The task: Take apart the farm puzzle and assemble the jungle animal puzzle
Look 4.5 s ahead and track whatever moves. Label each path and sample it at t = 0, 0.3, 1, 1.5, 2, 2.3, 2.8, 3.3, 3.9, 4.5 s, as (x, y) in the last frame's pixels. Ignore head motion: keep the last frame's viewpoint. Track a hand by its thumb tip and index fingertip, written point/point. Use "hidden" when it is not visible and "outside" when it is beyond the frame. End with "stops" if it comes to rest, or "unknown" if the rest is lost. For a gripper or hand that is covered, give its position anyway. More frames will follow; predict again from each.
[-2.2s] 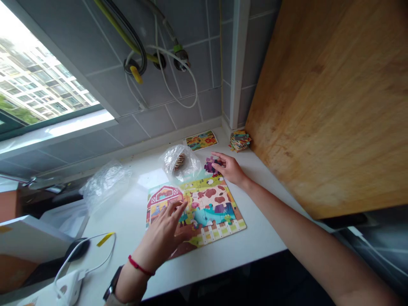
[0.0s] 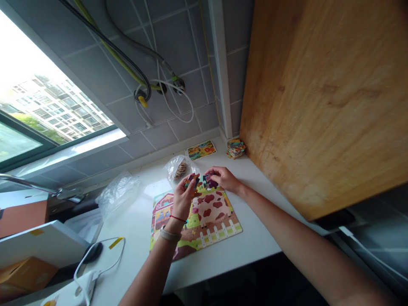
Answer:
stack of purple and teal puzzle pieces: (210, 181) (204, 185) (198, 184) (205, 180) (206, 185) (205, 186) (201, 190) (203, 197) (203, 190) (203, 191)
left hand: (197, 179)/(194, 175) (198, 181)/(194, 180) (200, 185)/(195, 187) (188, 180)/(191, 181) (205, 189)/(208, 181) (207, 191)/(205, 176) (199, 186)/(198, 173) (192, 185)/(195, 176) (186, 183)/(190, 175) (193, 185)/(199, 175)
right hand: (208, 178)/(203, 175) (203, 183)/(202, 179) (200, 185)/(200, 180) (204, 178)/(204, 174) (202, 181)/(201, 180) (204, 177)/(202, 180) (201, 186)/(198, 180) (200, 207)/(192, 191) (206, 195)/(194, 182) (206, 198)/(195, 186)

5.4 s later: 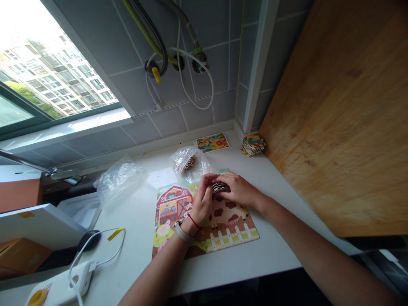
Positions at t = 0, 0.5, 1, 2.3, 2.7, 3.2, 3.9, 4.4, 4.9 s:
stack of purple and teal puzzle pieces: (219, 187) (219, 186) (218, 171) hidden hidden hidden hidden hidden hidden
clear plastic bag with puzzle pieces: (191, 163) (191, 163) (191, 163) (183, 153) (169, 147) stops
left hand: (211, 185)/(216, 178) (213, 179)/(215, 175) (208, 178)/(214, 173) (218, 188)/(225, 185) (219, 189)/(227, 185) (217, 190)/(224, 184) (210, 191)/(219, 182) (213, 191)/(222, 184) (217, 190)/(225, 186)
right hand: (217, 193)/(209, 184) (219, 192)/(211, 182) (215, 175)/(216, 165) (172, 149)/(172, 145) (159, 131)/(159, 132) (245, 200)/(246, 192) (259, 218)/(256, 209) (266, 213)/(263, 208) (242, 235)/(249, 221)

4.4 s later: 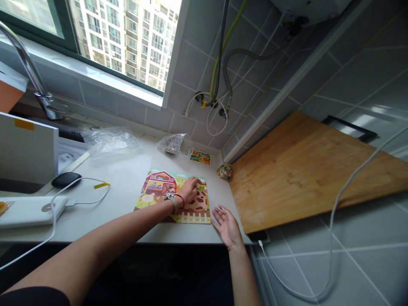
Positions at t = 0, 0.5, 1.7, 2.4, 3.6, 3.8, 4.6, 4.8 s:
bunch of farm puzzle pieces: (206, 218) (205, 221) (206, 205) (204, 202) (201, 202) (205, 200) (201, 190) (202, 190)
right hand: (223, 207)/(221, 206) (207, 214)/(211, 211) (202, 204)/(210, 200) (199, 210)/(206, 200) (200, 195)/(202, 195) (205, 196)/(206, 195) (196, 188)/(202, 185) (195, 186)/(203, 181)

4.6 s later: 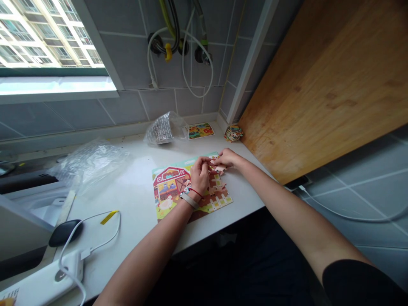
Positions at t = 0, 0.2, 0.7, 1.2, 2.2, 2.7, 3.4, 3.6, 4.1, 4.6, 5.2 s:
bunch of farm puzzle pieces: (217, 166) (218, 165) (220, 165) (226, 160) (202, 153) (201, 159) (197, 158) (198, 158) (198, 158) (201, 158) (202, 159)
left hand: (206, 163)/(211, 161) (206, 162)/(211, 161) (207, 163)/(211, 161) (207, 160)/(208, 160) (205, 154)/(202, 151) (201, 162)/(202, 153) (201, 159)/(201, 156) (201, 159)/(201, 154) (200, 160)/(201, 156) (199, 165)/(199, 152) (202, 167)/(194, 146)
right hand: (211, 166)/(216, 160) (209, 164)/(215, 156) (209, 162)/(214, 154) (219, 155)/(223, 153) (202, 151)/(204, 148) (204, 153)/(203, 151) (220, 187)/(215, 174) (217, 182)/(216, 173) (216, 178)/(214, 169) (208, 155)/(208, 155) (203, 161)/(196, 153)

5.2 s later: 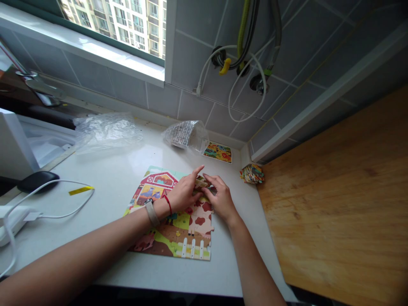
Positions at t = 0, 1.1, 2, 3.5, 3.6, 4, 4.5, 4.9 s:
bunch of farm puzzle pieces: (203, 184) (219, 173) (211, 178) (217, 179) (218, 177) (214, 183) (216, 183) (210, 178)
left hand: (199, 192)/(203, 165) (201, 192)/(206, 174) (199, 189)/(203, 179) (204, 180)/(202, 174) (204, 179)/(202, 173) (203, 182)/(206, 174) (201, 177)/(202, 171) (204, 179)/(207, 176)
right hand: (203, 187)/(201, 174) (221, 175)/(222, 172) (214, 180)/(215, 174) (221, 180)/(221, 172) (221, 179)/(222, 172) (217, 183)/(215, 175) (220, 182)/(218, 174) (210, 180)/(212, 172)

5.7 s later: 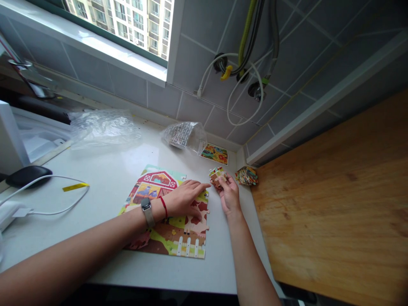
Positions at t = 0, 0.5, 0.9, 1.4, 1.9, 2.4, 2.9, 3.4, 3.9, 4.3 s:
bunch of farm puzzle pieces: (217, 177) (219, 178) (221, 176) (206, 183) (208, 181) (200, 183) (212, 178) stops
yellow-green farm puzzle piece: hidden (204, 196) (202, 193) (194, 180) (192, 178) hidden hidden hidden hidden hidden
left hand: (201, 217)/(212, 187) (201, 199)/(211, 189) (200, 187)/(204, 178) (199, 178)/(198, 172) (195, 173)/(199, 169) (195, 172)/(201, 169) (161, 189)/(176, 166) (154, 191)/(168, 168) (167, 180)/(164, 174) (171, 178)/(164, 175)
right hand: (218, 176)/(222, 172) (220, 176)/(224, 173) (223, 176)/(225, 173) (207, 183)/(207, 174) (210, 182)/(209, 174) (202, 184)/(202, 177) (215, 179)/(215, 173) stops

